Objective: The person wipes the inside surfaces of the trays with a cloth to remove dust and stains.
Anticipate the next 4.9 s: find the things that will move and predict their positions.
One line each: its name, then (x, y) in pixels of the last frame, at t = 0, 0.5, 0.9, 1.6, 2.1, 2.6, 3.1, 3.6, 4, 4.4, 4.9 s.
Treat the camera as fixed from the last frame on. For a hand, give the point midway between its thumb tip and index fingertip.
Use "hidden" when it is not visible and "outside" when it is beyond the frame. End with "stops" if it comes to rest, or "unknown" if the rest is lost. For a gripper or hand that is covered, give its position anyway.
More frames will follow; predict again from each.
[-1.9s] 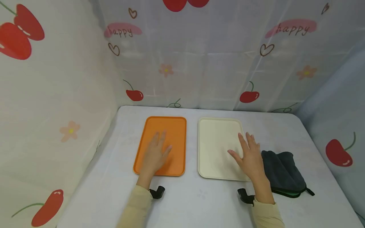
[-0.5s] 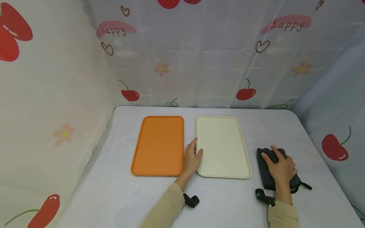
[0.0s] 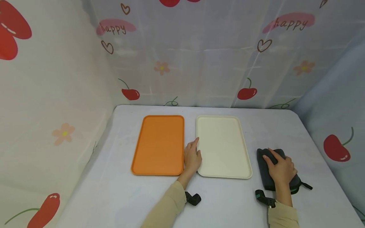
cream rectangular tray: (222, 146) (222, 148) (221, 151) (220, 152) (215, 146) stops
dark gray cleaning cloth: (277, 170) (277, 171) (277, 170) (277, 170) (278, 164) (270, 143) (247, 132) (242, 128) (242, 128) (241, 127) (238, 126)
left hand: (201, 144) (198, 144) (198, 145) (197, 139) (189, 133) stops
right hand: (270, 153) (271, 154) (271, 154) (271, 154) (278, 147) (273, 124) (249, 112) (242, 108) (241, 108) (239, 107) (234, 107)

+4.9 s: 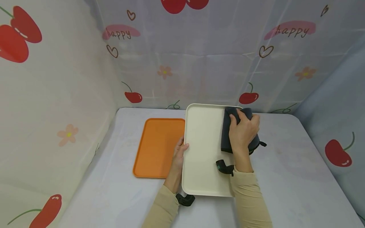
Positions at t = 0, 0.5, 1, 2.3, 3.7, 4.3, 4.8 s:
cream rectangular tray: (215, 149) (216, 150) (216, 150) (215, 149) (208, 149) stops
dark gray cleaning cloth: (240, 130) (224, 130) (207, 131) (208, 132) (237, 134) stops
left hand: (190, 139) (191, 139) (192, 139) (190, 138) (183, 137) (184, 138) (185, 140)
right hand: (236, 111) (218, 111) (200, 113) (202, 113) (234, 115) (233, 117) (232, 118)

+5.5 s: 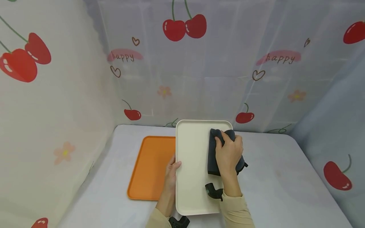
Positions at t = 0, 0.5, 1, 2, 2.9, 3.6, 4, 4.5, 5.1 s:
dark gray cleaning cloth: (225, 152) (219, 151) (203, 153) (196, 156) (201, 157) (223, 154) (233, 156) (233, 156) (231, 158)
right hand: (220, 134) (213, 133) (197, 135) (187, 139) (193, 139) (217, 136) (228, 138) stops

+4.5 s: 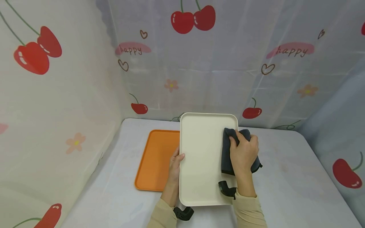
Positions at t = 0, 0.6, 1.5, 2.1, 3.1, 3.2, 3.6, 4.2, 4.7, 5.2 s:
dark gray cleaning cloth: (240, 151) (238, 154) (218, 156) (204, 158) (203, 159) (203, 159) (204, 160) (221, 158) (234, 158) (240, 159)
right hand: (235, 134) (234, 135) (211, 138) (195, 140) (194, 142) (193, 141) (196, 141) (214, 140) (228, 140) (235, 141)

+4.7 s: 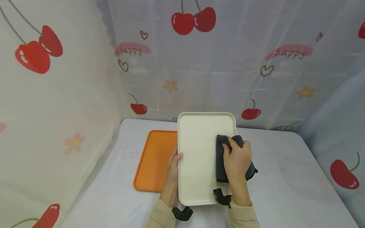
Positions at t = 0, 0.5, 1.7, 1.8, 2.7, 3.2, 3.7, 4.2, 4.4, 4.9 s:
dark gray cleaning cloth: (233, 158) (239, 160) (232, 163) (230, 163) (206, 166) (201, 170) (201, 170) (207, 169) (212, 168) (231, 165)
right hand: (228, 141) (234, 142) (226, 144) (225, 145) (198, 149) (192, 151) (192, 152) (199, 150) (204, 149) (225, 148)

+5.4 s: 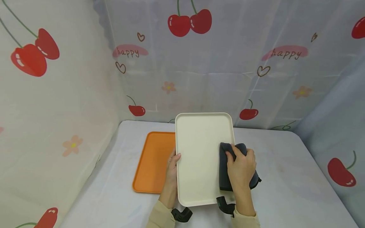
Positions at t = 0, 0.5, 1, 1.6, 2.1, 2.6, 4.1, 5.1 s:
dark gray cleaning cloth: (237, 167) (235, 168) (226, 170) (212, 173) (200, 177) (199, 178) (231, 173) (236, 174)
right hand: (231, 149) (229, 150) (219, 152) (203, 155) (191, 159) (188, 161) (224, 154) (229, 156)

